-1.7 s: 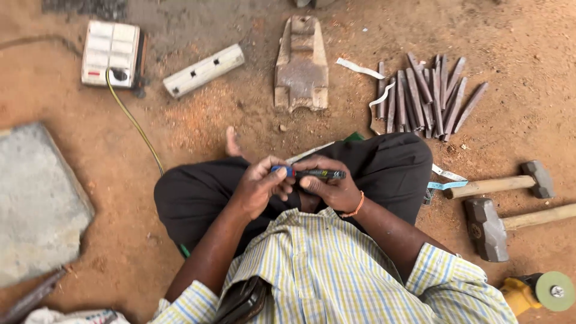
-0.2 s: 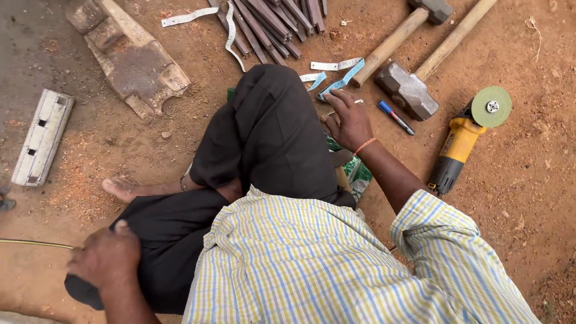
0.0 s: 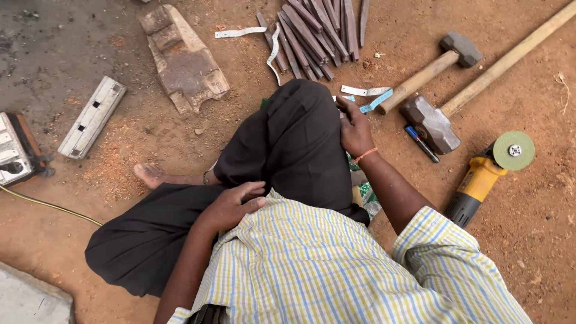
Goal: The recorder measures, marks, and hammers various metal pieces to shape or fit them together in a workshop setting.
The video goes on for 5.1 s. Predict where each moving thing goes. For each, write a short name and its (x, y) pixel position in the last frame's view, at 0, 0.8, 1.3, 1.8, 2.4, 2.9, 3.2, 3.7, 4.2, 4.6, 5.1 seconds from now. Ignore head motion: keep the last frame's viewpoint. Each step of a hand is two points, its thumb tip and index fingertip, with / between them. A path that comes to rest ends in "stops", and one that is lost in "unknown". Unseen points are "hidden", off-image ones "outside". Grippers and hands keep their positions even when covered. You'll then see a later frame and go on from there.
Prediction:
white and blue measuring tape: (371, 99) (365, 114) (364, 160) hidden hidden (288, 116) (288, 116) hidden hidden hidden hidden
tapered steel chisel: hidden hidden hidden hidden (201, 63) (202, 98) (197, 100) (204, 100) (189, 90) (189, 94) (189, 96)
tapered steel chisel: hidden hidden hidden hidden hidden hidden hidden hidden hidden (224, 10) (229, 47)
left hand: (259, 198)/(256, 181) (43, 276)/(72, 251) (231, 193)/(231, 174) (164, 89)/(172, 87) (184, 91)/(187, 85) (200, 101)/(209, 99) (199, 103)/(207, 99) (202, 103)/(209, 98) (194, 104)/(192, 92) stops
right hand: (335, 115)/(337, 96) (345, 132)/(341, 128) (341, 89)/(340, 76) (295, 40)/(301, 33) (199, 75)/(206, 65) (197, 104)/(203, 94) (207, 101)/(207, 100) (317, 46)/(324, 39) (296, 48)/(301, 35) (234, 24)/(236, 8) (211, 64)/(209, 60)

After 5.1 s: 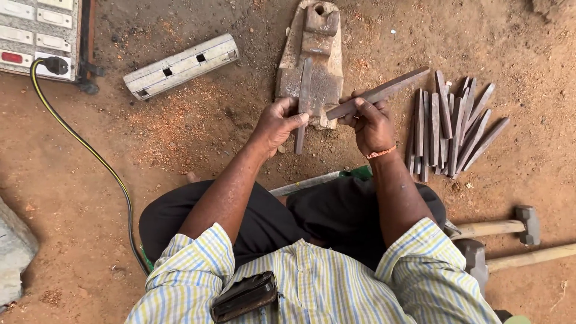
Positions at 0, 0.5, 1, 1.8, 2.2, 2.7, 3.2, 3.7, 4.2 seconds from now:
tapered steel chisel: (303, 105) (302, 106) (303, 110) (303, 109) (307, 113) (307, 110) (306, 113) (303, 114) (303, 120)
tapered steel chisel: (378, 93) (316, 106) (315, 110) (347, 101) (355, 92) stops
tapered steel chisel: hidden hidden hidden hidden hidden hidden (415, 96) (345, 104) (313, 122)
left hand: (308, 115)/(307, 106) (305, 115)/(304, 108) (306, 120)/(305, 112) (309, 117)/(307, 111) (312, 120)/(310, 115) (312, 118)/(310, 113) (310, 119)/(308, 114) (308, 120)/(309, 115) (309, 128)/(307, 121)
right hand: (359, 102)/(357, 94) (308, 133)/(312, 122) (304, 136)/(306, 120) (359, 116)/(365, 97) (415, 138)/(436, 123) (419, 131)/(430, 128) (407, 113)/(424, 111) (334, 121)/(338, 112) (307, 143)/(309, 127)

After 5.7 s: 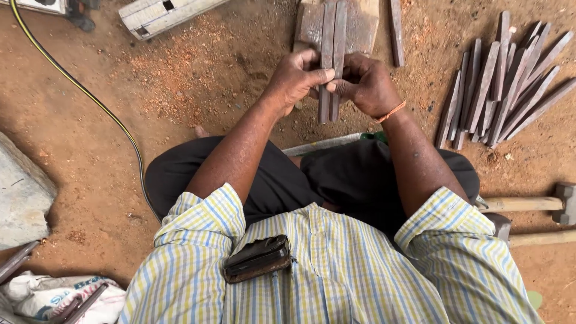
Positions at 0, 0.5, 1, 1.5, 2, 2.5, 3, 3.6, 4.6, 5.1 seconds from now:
tapered steel chisel: (327, 61) (320, 59) (325, 64) (322, 68) (320, 69) (367, 58) (452, 14) stops
tapered steel chisel: (396, 31) (396, 31) (396, 31) (396, 31) (390, 7) outside (357, 33) (336, 39) (327, 35) (324, 39)
tapered steel chisel: (338, 61) (352, 50) (407, 9) (398, 9) outside outside (365, 20) (342, 47) (332, 44) (333, 48)
left hand: (333, 71)/(330, 64) (327, 66)/(324, 60) (326, 65)/(323, 59) (326, 66)/(323, 60) (326, 67)/(323, 61) (341, 67)/(344, 39) (331, 78)/(327, 63) (314, 78)/(314, 72) (313, 78)/(300, 59) (294, 65)/(290, 56)
right hand: (329, 86)/(332, 67) (344, 71)/(350, 52) (401, 23)/(407, 9) (397, 23)/(401, 5) (385, 25)/(409, 3) outside (349, 39)/(365, 29) (346, 50)/(367, 36) (352, 56)/(359, 32) (365, 57)/(377, 23)

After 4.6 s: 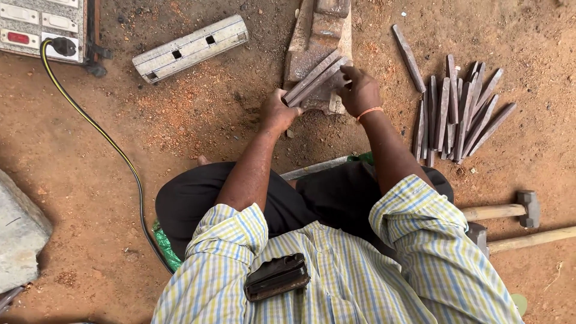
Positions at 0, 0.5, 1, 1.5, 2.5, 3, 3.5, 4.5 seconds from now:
left hand: (302, 111)/(290, 96) (285, 100)/(281, 93) (289, 102)/(281, 90) (287, 102)/(283, 97) (281, 101)/(263, 91) (283, 103)/(279, 107) (293, 112)/(292, 114) (298, 113)/(288, 107)
right hand: (334, 91)/(339, 73) (345, 92)/(352, 65) (340, 84)/(347, 58) (328, 89)/(333, 54) (342, 79)/(347, 69) (342, 74)/(343, 65) (346, 73)/(351, 64) (349, 79)/(354, 70)

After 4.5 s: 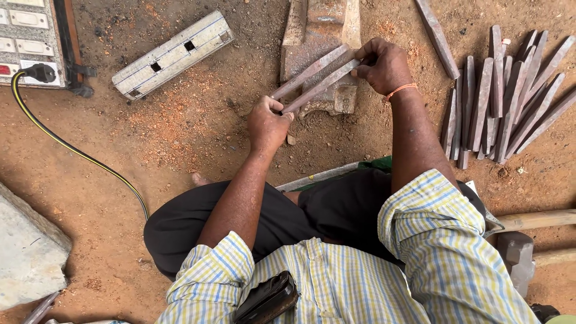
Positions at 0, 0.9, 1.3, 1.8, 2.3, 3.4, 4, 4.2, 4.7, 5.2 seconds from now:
tapered steel chisel: (310, 72) (310, 63) (309, 61) (309, 61) (313, 60) (315, 60) (317, 59) (316, 59) (318, 48) (317, 54)
tapered steel chisel: (320, 86) (313, 74) (312, 72) (312, 72) (313, 71) (314, 71) (315, 71) (316, 71) (318, 60) (318, 66)
left hand: (291, 116)/(280, 110) (283, 104)/(269, 85) (287, 101)/(271, 83) (290, 98)/(268, 75) (294, 95)/(270, 65) (300, 98)/(268, 69) (300, 97)/(271, 67) (299, 99)/(269, 68) (293, 93)/(264, 59) (300, 79)/(305, 49)
right hand: (352, 72)/(358, 60) (351, 63)/(357, 35) (352, 65)/(358, 35) (353, 70)/(356, 42) (357, 73)/(364, 50) (357, 74)/(366, 53) (359, 73)/(369, 53) (368, 73)/(373, 50) (365, 64)/(367, 46) unknown

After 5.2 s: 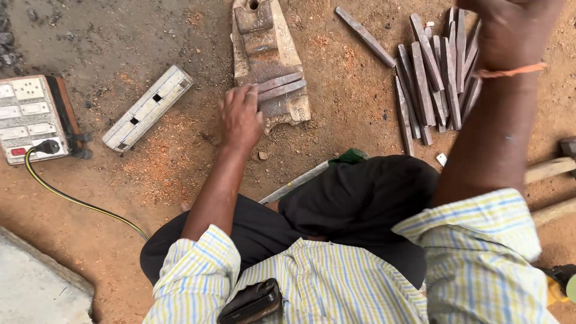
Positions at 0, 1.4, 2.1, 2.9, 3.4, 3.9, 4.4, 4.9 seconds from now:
white and blue measuring tape: hidden (516, 270) (453, 237) (320, 171) (335, 137) (267, 109) (277, 105) (271, 102)
left hand: (254, 112)/(251, 86) (228, 151)/(214, 115) (259, 239)/(248, 206) (293, 215)/(288, 205) (310, 163)/(308, 155) (223, 117)/(211, 112) (223, 112)/(219, 109) (220, 112)/(216, 107)

